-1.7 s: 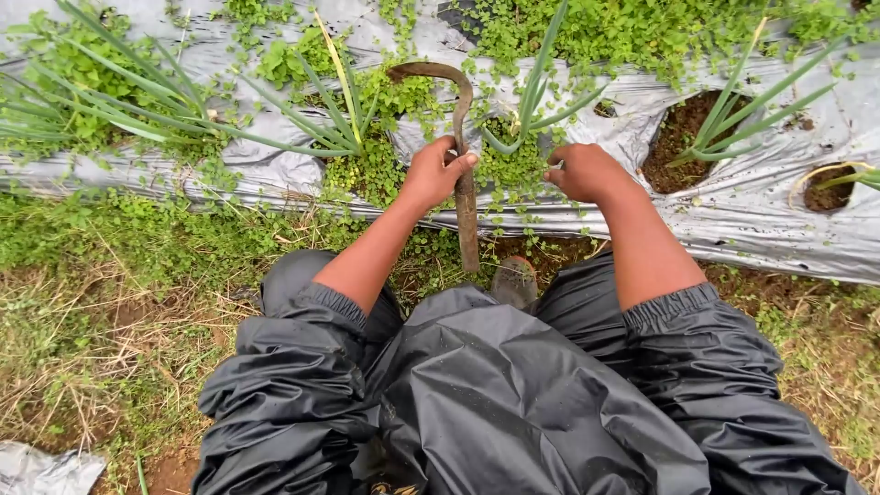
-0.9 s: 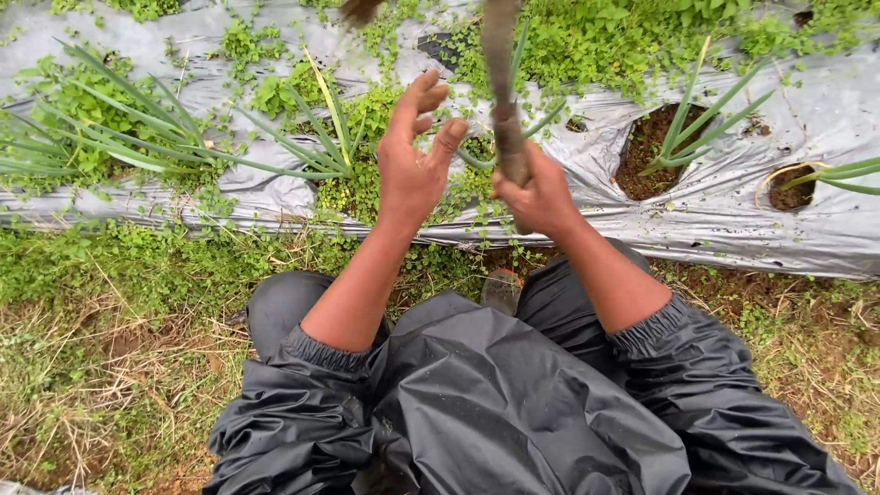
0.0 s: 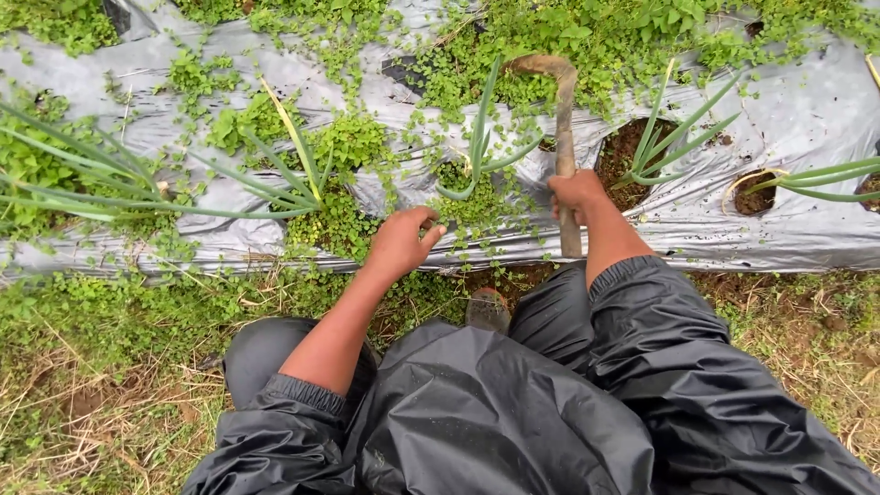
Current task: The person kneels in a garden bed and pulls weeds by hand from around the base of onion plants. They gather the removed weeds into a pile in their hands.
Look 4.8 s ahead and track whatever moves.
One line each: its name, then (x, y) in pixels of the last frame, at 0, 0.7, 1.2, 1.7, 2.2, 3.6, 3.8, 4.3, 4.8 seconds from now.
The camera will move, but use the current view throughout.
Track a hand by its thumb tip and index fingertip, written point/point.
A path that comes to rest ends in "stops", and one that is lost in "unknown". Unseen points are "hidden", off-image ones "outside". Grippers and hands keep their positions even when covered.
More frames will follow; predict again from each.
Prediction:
sickle with wooden handle: (565, 143) (552, 122) stops
left hand: (441, 230)/(437, 219) (446, 232)/(443, 222) (443, 227)/(439, 217) (443, 226)/(439, 216) (439, 223)/(435, 213) (430, 218)/(425, 207) stops
right hand: (554, 185)/(556, 189) (502, 141)/(524, 139) (514, 144)/(522, 144) (517, 121)/(505, 126) (516, 101)/(512, 108) (473, 143)/(481, 131) (471, 135)/(483, 133) (489, 139)/(491, 141) (538, 130)/(546, 114)

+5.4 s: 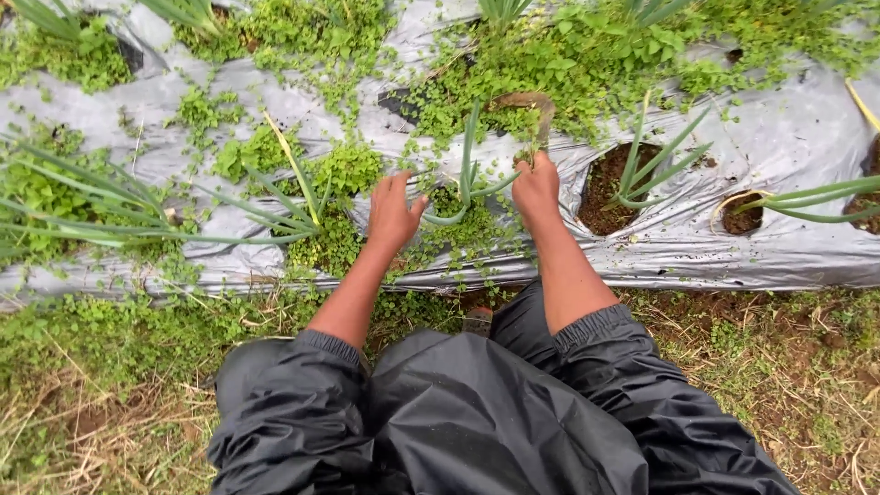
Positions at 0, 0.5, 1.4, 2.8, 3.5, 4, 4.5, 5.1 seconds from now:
bunch of small leafy green weeds: (527, 154) (520, 150) (511, 151) (514, 149) (496, 212) (486, 242) (441, 249) (423, 240)
left hand: (425, 197)/(411, 173) (448, 164)/(410, 135) (418, 143)/(418, 145) (418, 159)/(421, 162) (468, 233)/(472, 236) (484, 256)/(474, 242) (431, 232)/(415, 221) (403, 243)/(400, 234)
right hand: (517, 166)/(516, 171) (515, 164)/(515, 174) (505, 167)/(505, 178) (509, 167)/(509, 176) (491, 213)/(509, 199) (481, 227)/(488, 219) (440, 213)/(437, 219) (433, 274)/(434, 262)

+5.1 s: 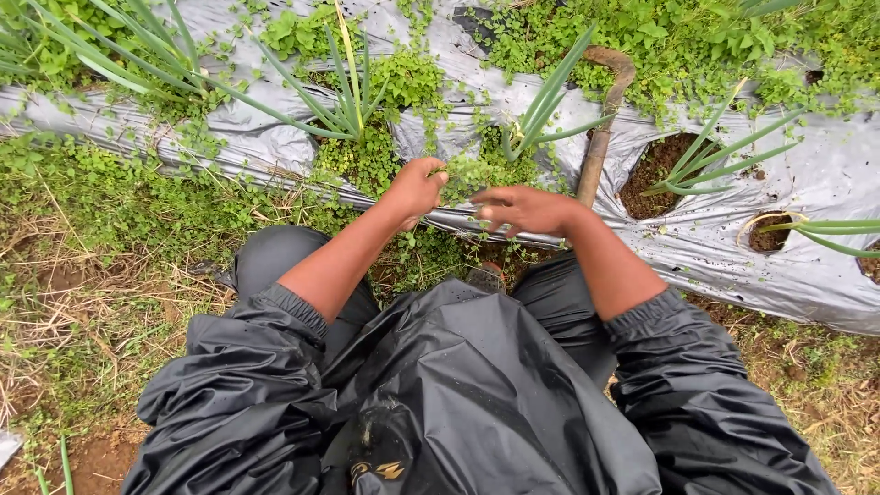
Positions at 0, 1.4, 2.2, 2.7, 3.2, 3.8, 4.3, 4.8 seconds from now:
bunch of small leafy green weeds: (465, 177) (453, 164) (451, 158) (453, 158) (452, 159) (459, 152) (450, 151) (444, 150)
left hand: (446, 174)/(442, 166) (427, 162)/(434, 162) (424, 155)/(432, 158) (426, 156)/(433, 158) (424, 157)/(433, 158) (435, 151)/(444, 152) (422, 148)/(435, 146) (419, 137)/(433, 138)
right hand: (476, 210)/(474, 201) (546, 173)/(548, 178) (522, 193)/(540, 176) (529, 203)/(544, 192) (518, 200)/(524, 211) (494, 203)/(525, 198) (511, 198)/(509, 214) (485, 174)/(498, 194)

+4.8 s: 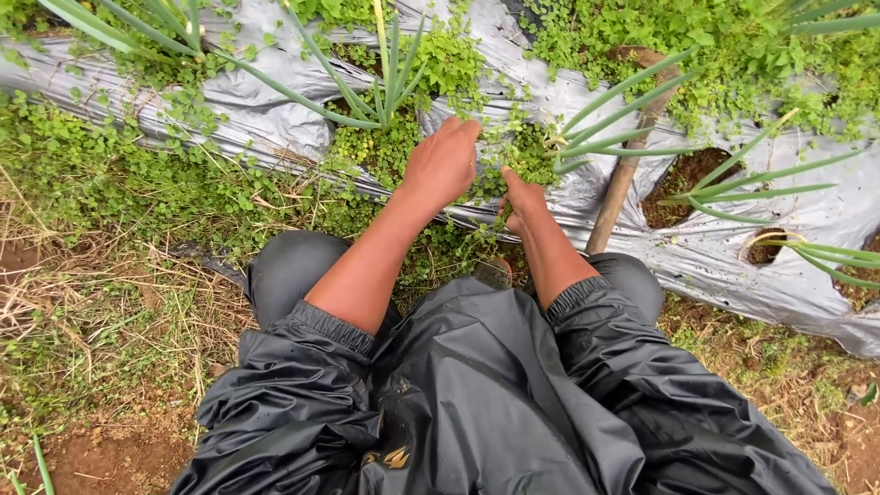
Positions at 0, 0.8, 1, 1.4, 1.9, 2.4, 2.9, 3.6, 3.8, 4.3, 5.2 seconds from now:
bunch of small leafy green weeds: (490, 158) (493, 151) (496, 148) (528, 169) (535, 177) (545, 191) (532, 173) (499, 138) (504, 136) (520, 125) (529, 172)
left hand: (464, 143)/(476, 142) (464, 145)/(476, 138) (460, 145)/(473, 140) (452, 149)/(469, 127) stops
right hand: (507, 172)/(515, 191) (501, 173)/(506, 189) (520, 181)/(526, 186) (519, 197)/(515, 189) (526, 188)/(533, 194) (554, 189)/(549, 190) (509, 184)/(533, 183) (497, 141)/(509, 124) (515, 152)/(510, 132) (526, 149)/(540, 126) (518, 211)/(534, 187)

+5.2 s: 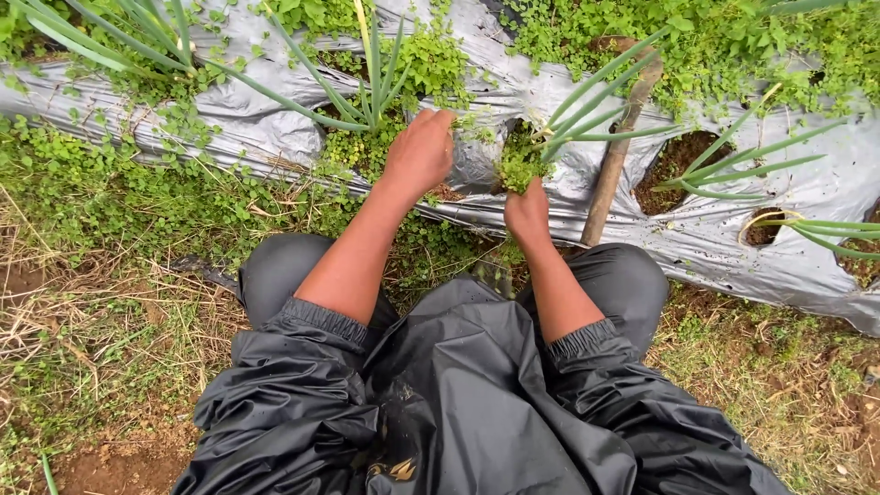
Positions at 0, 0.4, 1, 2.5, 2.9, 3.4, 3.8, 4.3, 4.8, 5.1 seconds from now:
bunch of small leafy green weeds: (520, 165) (513, 158) (486, 200) (480, 178) stops
left hand: (441, 136)/(452, 122) (505, 177)/(501, 147) (491, 227)/(478, 195) (447, 176)/(451, 180) stops
right hand: (511, 203)/(526, 180) (468, 213)/(472, 190) (479, 202)/(488, 187) (548, 167)/(544, 158) (529, 181)/(542, 162) (539, 178)/(544, 173) (531, 182)/(540, 171) (534, 175)/(531, 174) (536, 175)/(540, 174) (513, 180)/(527, 163)

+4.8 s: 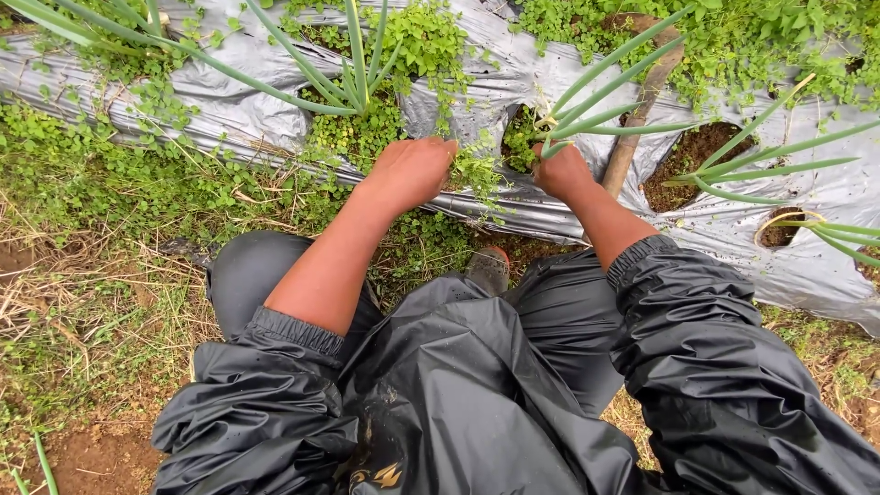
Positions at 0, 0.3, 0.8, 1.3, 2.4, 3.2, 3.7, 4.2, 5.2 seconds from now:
bunch of small leafy green weeds: (476, 170) (475, 169) (476, 170) (475, 169) (487, 176) (491, 172) (478, 172) (471, 147) (464, 134)
left hand: (439, 169)/(440, 172) (439, 168)/(440, 171) (440, 167)/(442, 168) (439, 165)/(443, 167) (448, 171)/(461, 168) (482, 207)/(490, 153) (460, 193)/(458, 174) (447, 172)/(447, 156) (449, 161)/(447, 141)
right hand: (538, 167)/(543, 165) (513, 172)/(529, 153) (526, 148)/(530, 152) (528, 167)/(542, 168) (539, 196)/(541, 190) (503, 189)/(484, 180) (494, 194)/(489, 189) (535, 184)/(533, 157) (538, 169)/(538, 168)

